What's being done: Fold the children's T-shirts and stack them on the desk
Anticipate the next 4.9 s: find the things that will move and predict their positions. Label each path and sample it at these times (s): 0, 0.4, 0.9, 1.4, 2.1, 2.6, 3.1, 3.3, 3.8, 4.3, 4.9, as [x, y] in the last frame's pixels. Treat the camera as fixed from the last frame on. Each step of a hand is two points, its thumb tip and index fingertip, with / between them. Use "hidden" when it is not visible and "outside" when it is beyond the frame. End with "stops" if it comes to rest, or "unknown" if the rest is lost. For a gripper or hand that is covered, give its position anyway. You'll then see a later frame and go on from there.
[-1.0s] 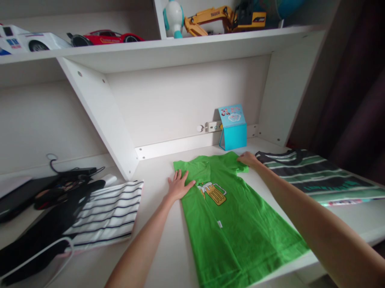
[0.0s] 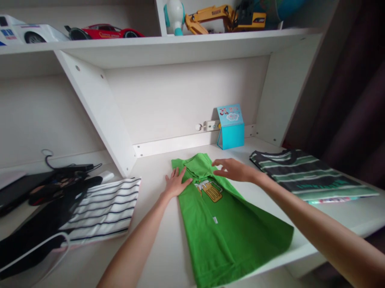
green T-shirt: [218, 208] [215, 209] [215, 209] [213, 208] [212, 209] [214, 208] [216, 215] [215, 217] [224, 218] [205, 191] [207, 193]
right hand: [214, 177]/[212, 170] [260, 230]/[255, 228] [194, 169]/[197, 169] [194, 157]/[195, 159] [197, 166]/[200, 159] [218, 202]/[212, 182] [290, 276]/[268, 233] [271, 260]/[253, 234] [261, 208]/[251, 205] [217, 166]/[217, 168] [217, 168]/[218, 168]

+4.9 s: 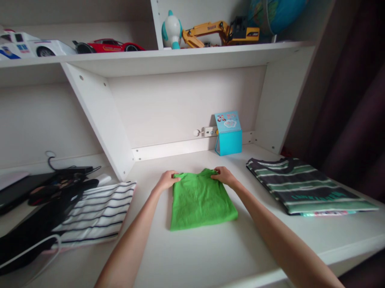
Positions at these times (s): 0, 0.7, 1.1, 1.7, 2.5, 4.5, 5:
green T-shirt: [202, 200] [214, 215] [205, 213] [203, 217] [204, 218] hidden [311, 188]
black T-shirt with white lettering: [43, 220] [43, 220] [43, 220] [43, 220] [43, 220] [43, 220] [34, 225]
left hand: [180, 177]/[179, 175] [194, 207]/[195, 191] [203, 204]/[201, 199] [181, 195]/[170, 183] [182, 221]/[180, 206] [124, 186]/[128, 182] [75, 186]/[78, 187]
right hand: [213, 175]/[214, 175] [222, 196]/[213, 190] [217, 206]/[215, 193] [201, 189]/[202, 176] [218, 201]/[221, 197] unknown

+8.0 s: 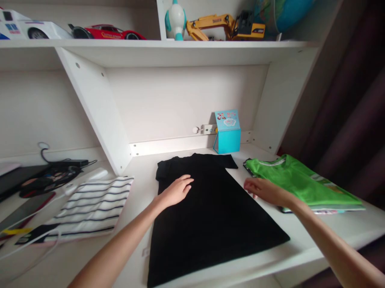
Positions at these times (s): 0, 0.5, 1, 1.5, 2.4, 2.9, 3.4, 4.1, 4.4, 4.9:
black T-shirt with white lettering: [208, 210] [202, 208] [201, 208] [203, 209] [204, 207] [213, 206] [221, 206] [214, 205] [210, 204] [209, 206]
left hand: [190, 186]/[195, 182] [173, 176]/[166, 170] [179, 176]/[176, 169] [170, 178]/[169, 172] [148, 177]/[147, 173] [162, 153]/[161, 149] [184, 158]/[182, 154] [180, 168]/[177, 163] stops

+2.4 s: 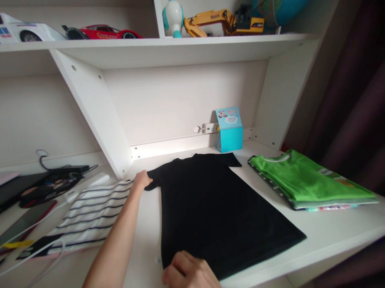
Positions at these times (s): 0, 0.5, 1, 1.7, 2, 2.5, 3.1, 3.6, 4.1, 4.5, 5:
black T-shirt with white lettering: [212, 208] [221, 207] [229, 206] [221, 205] [217, 205] [216, 207] [221, 207] [222, 207] [223, 206] [216, 210] [216, 211]
left hand: [152, 180]/[150, 176] [165, 155]/[163, 151] [187, 158]/[185, 155] [184, 169]/[180, 164] [184, 170]/[180, 165] [183, 170]/[179, 165] [178, 169]/[178, 164] unknown
right hand: [172, 272]/[168, 274] [211, 263]/[206, 263] [221, 268]/[213, 264] [201, 168]/[200, 170] [191, 165]/[195, 163] [196, 160]/[196, 157] [184, 206]/[180, 190] [225, 174]/[222, 173] [228, 160]/[231, 160] [201, 159]/[195, 152] [207, 177]/[205, 173]

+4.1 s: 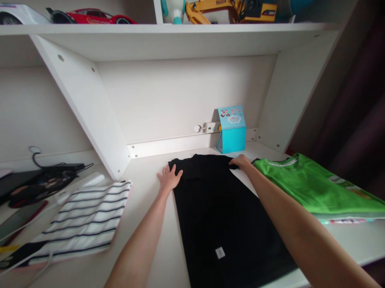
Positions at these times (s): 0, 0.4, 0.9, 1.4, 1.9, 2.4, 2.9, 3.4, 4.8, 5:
black T-shirt with white lettering: [223, 212] [216, 216] [215, 218] [215, 220] [212, 217] [208, 215] [209, 215] [210, 215] [221, 243] [206, 202]
left hand: [182, 170]/[175, 164] [181, 169]/[182, 162] [181, 169]/[184, 163] [182, 168]/[185, 167] [182, 168]/[184, 168] [185, 167]/[187, 166] [184, 168]/[183, 161] [191, 174]/[185, 165] [196, 284]/[209, 267] [183, 183]/[186, 179]
right hand: [230, 162]/[233, 162] [201, 161]/[195, 153] [207, 181]/[204, 177] [262, 238]/[253, 234] [209, 158]/[205, 160] [198, 159]/[199, 156] [197, 159]/[197, 156] [194, 167]/[197, 160] [280, 248]/[270, 247] [218, 173]/[220, 174]

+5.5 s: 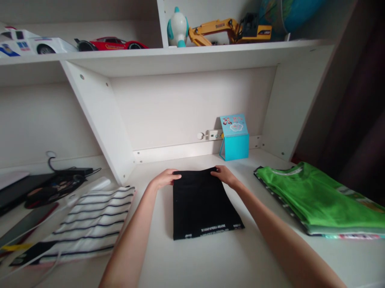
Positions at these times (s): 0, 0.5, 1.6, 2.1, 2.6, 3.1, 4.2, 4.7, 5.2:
black T-shirt with white lettering: [203, 203] [205, 208] [211, 206] [211, 257] [214, 234] [215, 233] [340, 186] [324, 199] [335, 204]
left hand: [182, 178]/[183, 178] [180, 183]/[180, 181] [196, 196]/[198, 192] [193, 194]/[194, 181] [189, 206]/[184, 193] [187, 222]/[185, 207] [308, 190]/[285, 161] [275, 195]/[256, 179] [136, 191]/[139, 186]
right hand: [211, 174]/[213, 175] [213, 178]/[213, 177] [236, 213]/[233, 211] [222, 244]/[213, 215] [229, 206]/[230, 195] [232, 206]/[229, 202] [341, 166]/[327, 159] [294, 171]/[294, 161] [272, 178]/[270, 173]

